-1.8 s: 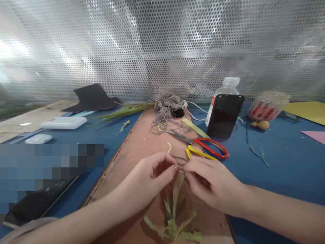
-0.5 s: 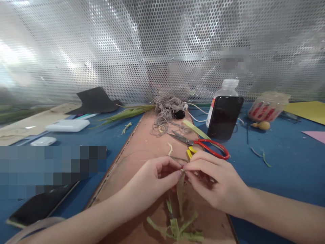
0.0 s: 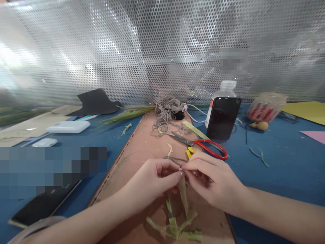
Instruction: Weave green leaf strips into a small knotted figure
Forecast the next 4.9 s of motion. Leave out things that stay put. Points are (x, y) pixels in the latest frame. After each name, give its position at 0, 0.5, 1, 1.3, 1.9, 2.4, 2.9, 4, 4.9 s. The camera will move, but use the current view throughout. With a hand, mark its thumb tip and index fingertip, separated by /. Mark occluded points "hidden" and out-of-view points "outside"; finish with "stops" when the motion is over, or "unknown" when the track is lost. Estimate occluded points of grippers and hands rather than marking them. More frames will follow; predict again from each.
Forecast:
left hand: (185, 173)/(187, 176) (184, 170)/(189, 176) (182, 176)/(190, 181) (181, 175)/(188, 182) (184, 171)/(188, 174) (183, 167)/(186, 173) (183, 171)/(190, 173) (180, 164)/(189, 170) (180, 166)/(187, 169)
right hand: (189, 171)/(183, 173) (189, 172)/(182, 173) (188, 173)/(184, 175) (188, 173)/(184, 175) (188, 170)/(181, 173) (187, 170)/(180, 172) (186, 169)/(178, 169) (187, 174)/(178, 167) (186, 169)/(178, 163)

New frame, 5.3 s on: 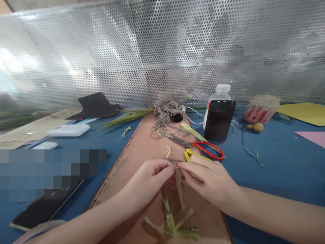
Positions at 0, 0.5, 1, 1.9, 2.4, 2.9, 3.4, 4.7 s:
left hand: (178, 167)/(186, 177) (179, 168)/(187, 172) (178, 163)/(186, 168) (181, 166)/(185, 176) (179, 165)/(185, 172) (180, 166)/(185, 175) (179, 167)/(184, 171) (180, 165)/(185, 170)

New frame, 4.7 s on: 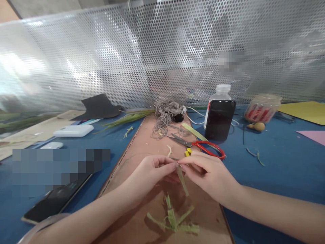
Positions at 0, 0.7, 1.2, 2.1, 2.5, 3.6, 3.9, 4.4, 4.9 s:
pale green leaf strip: (182, 179) (182, 178) (182, 178) (182, 177) (181, 176) (180, 174) stops
left hand: (180, 164)/(185, 168) (180, 164)/(182, 169) (181, 163)/(182, 171) (181, 168)/(179, 167) (180, 163)/(181, 170) (181, 166)/(181, 168) (181, 167)/(180, 167) (181, 166)/(181, 167) (179, 166)/(175, 161)

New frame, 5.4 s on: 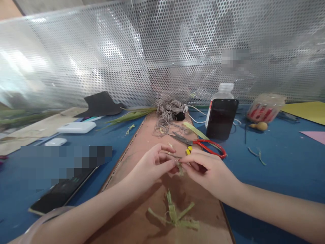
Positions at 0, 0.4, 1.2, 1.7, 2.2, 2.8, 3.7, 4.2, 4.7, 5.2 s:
pale green leaf strip: (180, 167) (180, 168) (181, 166) (179, 165) (177, 165) (179, 168) (179, 166) (178, 169) (184, 159) (187, 154)
left hand: (179, 161)/(175, 152) (179, 163)/(174, 151) (182, 164)/(177, 151) (181, 164)/(176, 149) (181, 167)/(176, 149) (179, 171)/(175, 151) (179, 165)/(175, 148) (180, 167)/(175, 149) outside/(182, 216) (173, 223)/(182, 231)
right hand: (185, 163)/(180, 166) (184, 165)/(179, 166) (186, 164)/(181, 167) (184, 164)/(179, 164) (183, 167)/(178, 167) (185, 169)/(179, 169) (183, 167)/(179, 169) (182, 170)/(179, 170) (186, 161)/(184, 159) (191, 157)/(188, 156)

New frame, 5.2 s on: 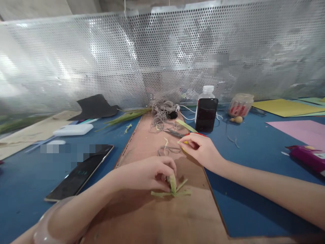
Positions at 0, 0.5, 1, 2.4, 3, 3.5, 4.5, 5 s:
pale green leaf strip: (179, 142) (181, 154) (178, 157) hidden hidden hidden hidden hidden
knotted green leaf figure: (173, 187) (175, 157) (175, 158) (177, 150) (176, 154) (178, 155) (178, 152) (177, 151)
left hand: (171, 189)/(177, 194) (176, 162)/(176, 156) (178, 160)/(178, 158) (174, 149)/(173, 154) (178, 154)/(176, 151) (180, 159)/(179, 151) (181, 155)/(181, 149) (179, 153)/(180, 149)
right hand: (182, 144)/(181, 144) (187, 154)/(183, 155) (184, 157)/(181, 160) (189, 148)/(184, 146) (186, 154)/(182, 153) (185, 155)/(181, 155) (184, 152)/(180, 152) (184, 153)/(179, 153)

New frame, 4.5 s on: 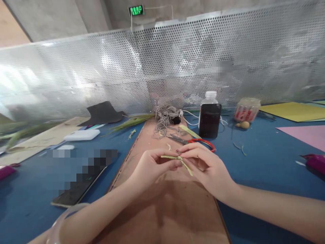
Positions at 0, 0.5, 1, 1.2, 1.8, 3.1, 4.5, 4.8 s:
left hand: (182, 163)/(182, 157) (180, 161)/(181, 157) (181, 167)/(181, 160) (181, 168)/(182, 162) (175, 155)/(177, 157) (180, 163)/(183, 164) (181, 167)/(180, 165) (182, 167)/(178, 165)

